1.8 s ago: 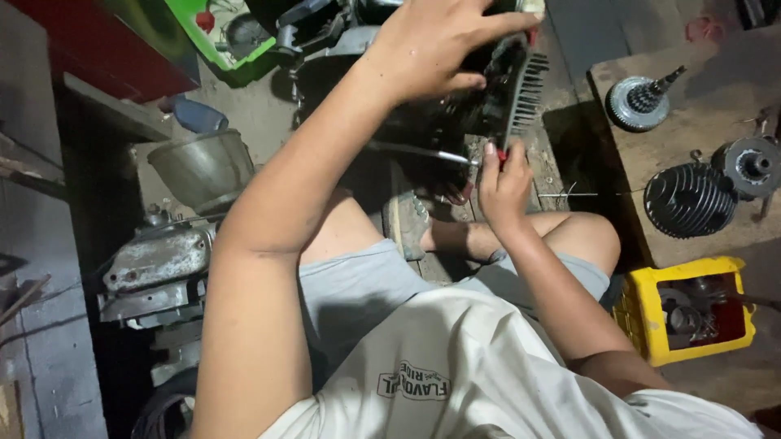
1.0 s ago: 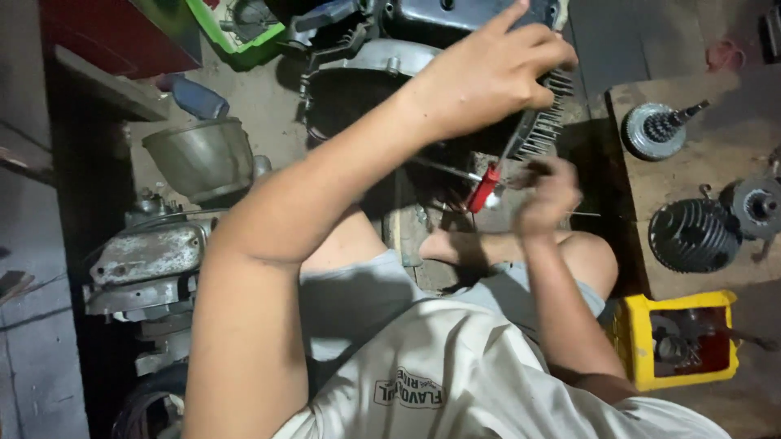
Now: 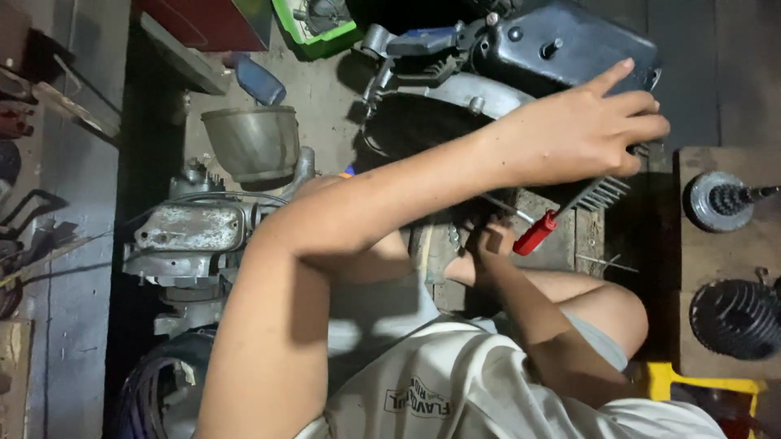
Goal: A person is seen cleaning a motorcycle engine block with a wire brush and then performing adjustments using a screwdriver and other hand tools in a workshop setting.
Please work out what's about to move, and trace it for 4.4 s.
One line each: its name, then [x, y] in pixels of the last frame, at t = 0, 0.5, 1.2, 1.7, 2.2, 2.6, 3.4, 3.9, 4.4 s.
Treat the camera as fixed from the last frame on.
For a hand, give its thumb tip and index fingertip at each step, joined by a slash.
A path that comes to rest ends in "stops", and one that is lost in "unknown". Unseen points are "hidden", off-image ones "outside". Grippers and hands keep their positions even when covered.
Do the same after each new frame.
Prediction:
red-handled screwdriver: [563, 209] [570, 216] [567, 219] [540, 223] [563, 218] stops
amber-handled screwdriver: hidden hidden outside [593, 248] [625, 247] [624, 248] [624, 234] [618, 233] [630, 226]
left hand: [610, 147]/[622, 158] [621, 166]/[630, 165] [615, 175]/[603, 168] [570, 189]/[551, 201] [551, 184]/[579, 167] [548, 180]/[579, 164] [546, 183]/[579, 163] stops
right hand: [477, 234]/[490, 218] [491, 230]/[497, 230] outside [585, 246]/[591, 221] [613, 246]/[610, 247] [625, 245]/[610, 255] [618, 228]/[611, 247] [617, 221]/[614, 247] [626, 220]/[620, 235]

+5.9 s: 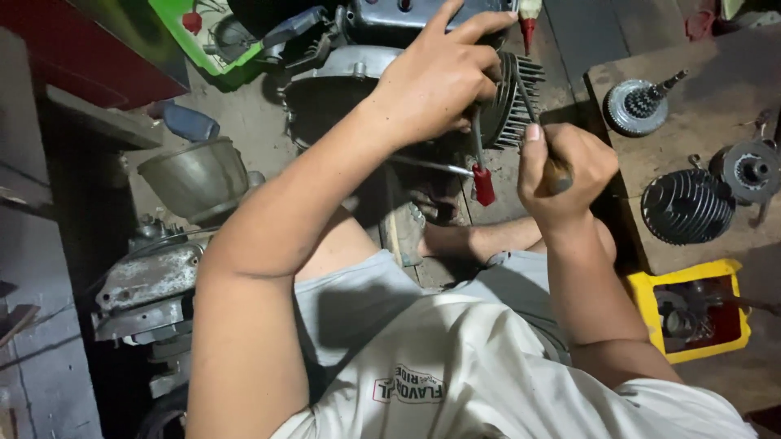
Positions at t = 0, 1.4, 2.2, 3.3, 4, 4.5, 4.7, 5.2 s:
amber-handled screwdriver: [542, 139] [588, 62] [578, 44] [538, 76] [554, 33] outside outside [554, 36]
right hand: [534, 127]/[535, 150] [591, 38]/[595, 77] [566, 15]/[583, 29] [522, 41]/[522, 69] [538, 10]/[527, 52] outside/[532, 33] [518, 41]/[523, 51] [518, 51]/[519, 50]

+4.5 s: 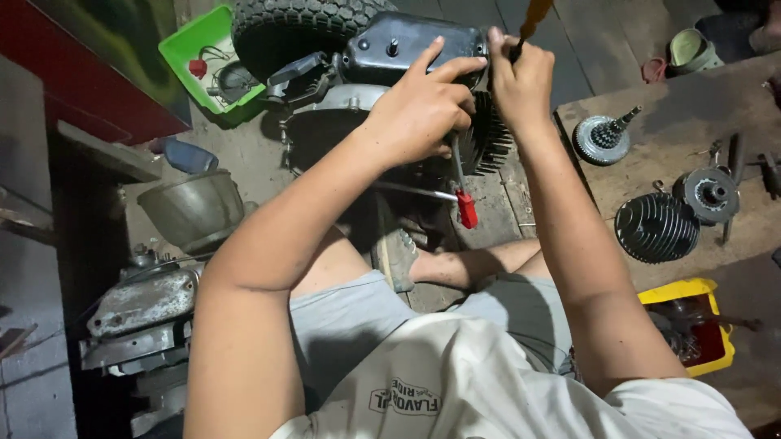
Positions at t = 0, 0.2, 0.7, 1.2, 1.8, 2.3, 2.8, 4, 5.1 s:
amber-handled screwdriver: [522, 39] [531, 44] [521, 76] [520, 85] [530, 76] [531, 82] [518, 93] [512, 102] [514, 84]
right hand: [494, 30]/[503, 73] [492, 81]/[497, 88] [492, 88]/[493, 87] [495, 94]/[495, 93] [497, 94]/[497, 96] [496, 95]/[498, 95] [497, 93]/[494, 92] [489, 91]/[489, 86] [492, 86]/[495, 88]

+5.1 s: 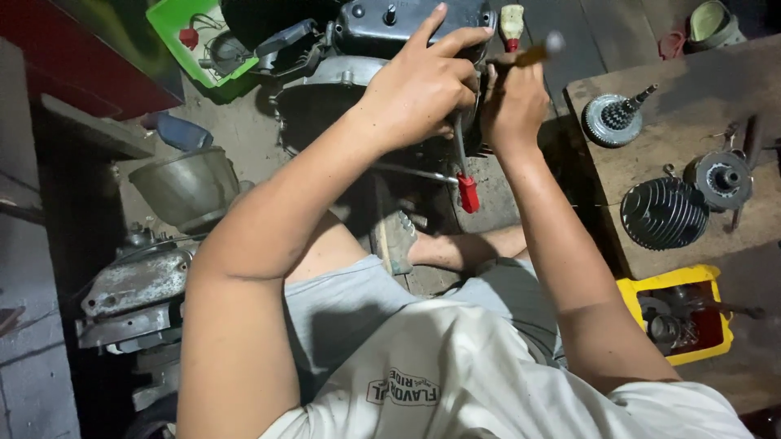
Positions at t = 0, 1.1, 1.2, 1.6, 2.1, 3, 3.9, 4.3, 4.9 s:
amber-handled screwdriver: [520, 60] [520, 58] [525, 55] [517, 77] [515, 59] [521, 57] [519, 62] stops

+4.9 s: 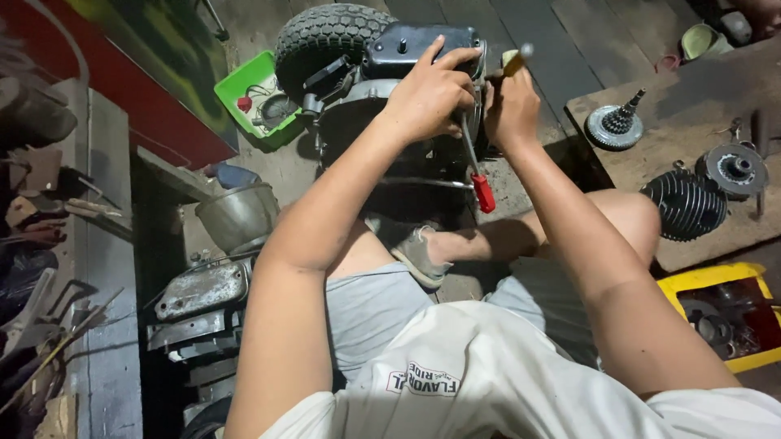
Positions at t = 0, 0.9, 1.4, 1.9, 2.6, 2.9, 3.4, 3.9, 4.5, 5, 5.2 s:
amber-handled screwdriver: [506, 71] [504, 66] [510, 49] [503, 56] [502, 55] [503, 50] [503, 50] [501, 51] stops
right hand: [494, 83]/[492, 83] [491, 72]/[490, 76] [495, 66]/[498, 63] [492, 70]/[495, 62] [496, 73]/[495, 67] [494, 71]/[496, 64] [494, 71]/[494, 69] [493, 75]/[493, 69] stops

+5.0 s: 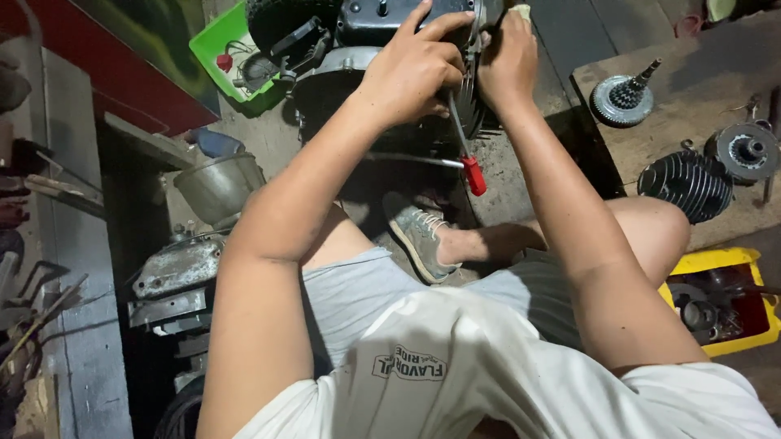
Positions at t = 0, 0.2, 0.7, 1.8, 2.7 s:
amber-handled screwdriver: [498, 17] [499, 16] [498, 19] [498, 24] [494, 35]

